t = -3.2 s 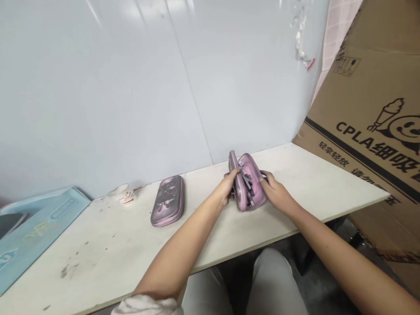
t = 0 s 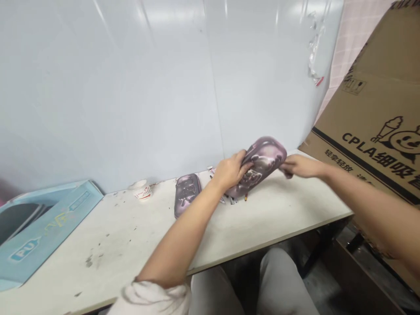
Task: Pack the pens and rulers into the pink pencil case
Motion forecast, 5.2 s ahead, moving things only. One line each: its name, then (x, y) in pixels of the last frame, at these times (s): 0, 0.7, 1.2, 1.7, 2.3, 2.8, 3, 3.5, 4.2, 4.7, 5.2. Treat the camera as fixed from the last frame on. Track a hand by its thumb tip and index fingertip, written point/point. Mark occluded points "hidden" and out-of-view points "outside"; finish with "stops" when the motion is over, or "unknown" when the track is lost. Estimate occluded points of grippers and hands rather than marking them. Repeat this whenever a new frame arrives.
pink embossed pencil case: (257, 166) (278, 176) (249, 177) stops
slim lilac pen: hidden hidden (225, 188) (233, 179) (245, 176) (240, 176) (238, 176) (233, 177) (231, 176) (234, 175) (226, 186)
left hand: (249, 166)/(245, 158) (266, 170)/(260, 170) (218, 181)/(216, 180) (229, 182)/(228, 181) (235, 181)/(236, 187) (229, 181)/(230, 185) (227, 181)/(228, 186) (225, 181)/(225, 185) (217, 179)/(218, 180) (229, 181)/(228, 182) (225, 179)/(222, 180)
right hand: (278, 169)/(287, 176) (281, 173)/(286, 161) (228, 191)/(234, 188) (239, 178)/(243, 183) (252, 176)/(252, 179) (246, 174)/(244, 171) (244, 173)/(243, 172) (239, 173)/(241, 176) (243, 175)/(238, 172) (244, 169)/(246, 177) (226, 183)/(234, 192)

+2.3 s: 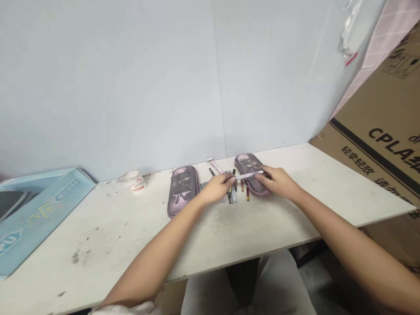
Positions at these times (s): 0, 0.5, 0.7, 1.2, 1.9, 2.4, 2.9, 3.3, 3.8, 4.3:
slim lilac pen: (248, 175) (242, 175) (240, 174) (234, 175) (232, 173) (236, 173) (225, 184) hidden hidden hidden
chunky pink and white pen: (215, 166) (215, 166) (215, 166) (215, 166) hidden hidden hidden (211, 170) (212, 161) (204, 162)
left hand: (236, 180)/(237, 186) (230, 179)/(230, 183) (228, 179)/(228, 184) (224, 179)/(225, 183) (216, 175)/(217, 176) (229, 179)/(228, 180) (225, 175)/(221, 176) (210, 174)/(211, 168) (199, 148)/(208, 153) (196, 147)/(203, 152)
right hand: (257, 176)/(256, 178) (250, 173)/(247, 168) (247, 172)/(246, 170) (241, 171)/(243, 174) (246, 172)/(240, 168) (247, 168)/(249, 176) (226, 180)/(234, 191) (218, 173)/(221, 171) (217, 171)/(220, 170) (223, 201)/(229, 203)

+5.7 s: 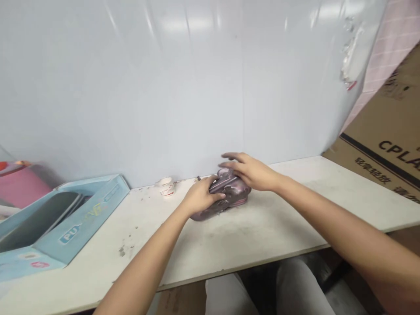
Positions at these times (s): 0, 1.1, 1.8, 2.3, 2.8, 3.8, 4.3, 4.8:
pink embossed pencil case: (220, 196) (284, 137) (296, 167) (301, 186) (289, 156) (287, 156) (286, 156) (258, 153)
bunch of pens and rulers: hidden hidden hidden (301, 190) (290, 160) (268, 178) (285, 168) (285, 168)
left hand: (224, 195)/(220, 179) (269, 126)/(265, 127) unknown
right hand: (236, 172)/(223, 169) (326, 143)/(320, 149) (304, 164)/(294, 154) (326, 185)/(320, 178) (302, 160)/(296, 140) unknown

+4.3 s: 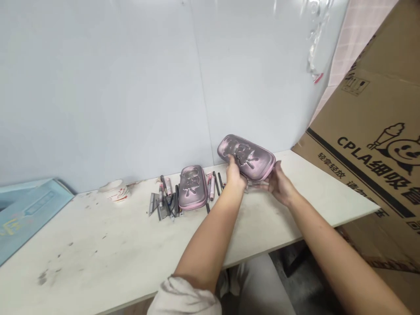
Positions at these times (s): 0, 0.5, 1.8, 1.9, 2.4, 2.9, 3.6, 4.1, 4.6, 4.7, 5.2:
pink embossed pencil case: (247, 157) (216, 156) (269, 171) (257, 172) (248, 173) stops
slim lilac pen: hidden hidden hidden hidden hidden hidden (216, 186) (254, 169) (332, 176) (331, 179) (319, 178)
chunky pink and white pen: (212, 188) hidden hidden hidden (214, 166) (211, 178) (219, 173) stops
left hand: (231, 153)/(240, 153) (201, 153)/(209, 154) (219, 182)/(211, 179) (219, 183)/(212, 181) (205, 152)/(213, 158) (210, 160)/(209, 159) (209, 184)/(212, 183) (253, 175)/(247, 174) (311, 174)/(302, 186) (318, 179)/(307, 187) (301, 180)/(293, 186)
right hand: (272, 161)/(256, 165) (238, 189)/(245, 200) (276, 170)/(277, 167) (266, 170)/(267, 167) (221, 181)/(225, 185) (228, 195)/(232, 194) (225, 189)/(228, 190) (267, 164)/(271, 173) (353, 179)/(350, 177) (360, 182)/(358, 184) (335, 183)/(334, 182)

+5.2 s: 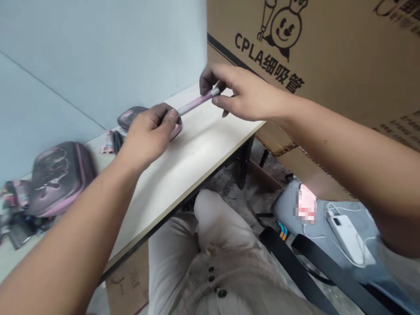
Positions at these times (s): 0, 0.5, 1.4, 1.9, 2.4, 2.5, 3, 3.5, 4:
pink embossed pencil case: (60, 179) (60, 179) (60, 179) (60, 179) (60, 179) (60, 179) (61, 193) (90, 180) (85, 173)
slim lilac pen: (197, 102) (111, 128) (116, 138) (105, 142) (110, 138) (123, 145) (87, 182) stops
left hand: (177, 113)/(178, 126) (87, 140)/(102, 149) (57, 160)/(73, 154) (89, 150)/(99, 164) (96, 146)/(98, 141) (107, 142)/(110, 141) (53, 178)/(50, 172) (84, 184)/(80, 172) (54, 175)/(48, 179)
right hand: (206, 102)/(208, 100) (113, 115)/(126, 120) (127, 133)/(129, 135) (111, 131)/(117, 133) (116, 129)/(137, 143) (120, 138)/(142, 153) (105, 208)/(118, 200) (98, 178)/(123, 171) (92, 182)/(103, 165)

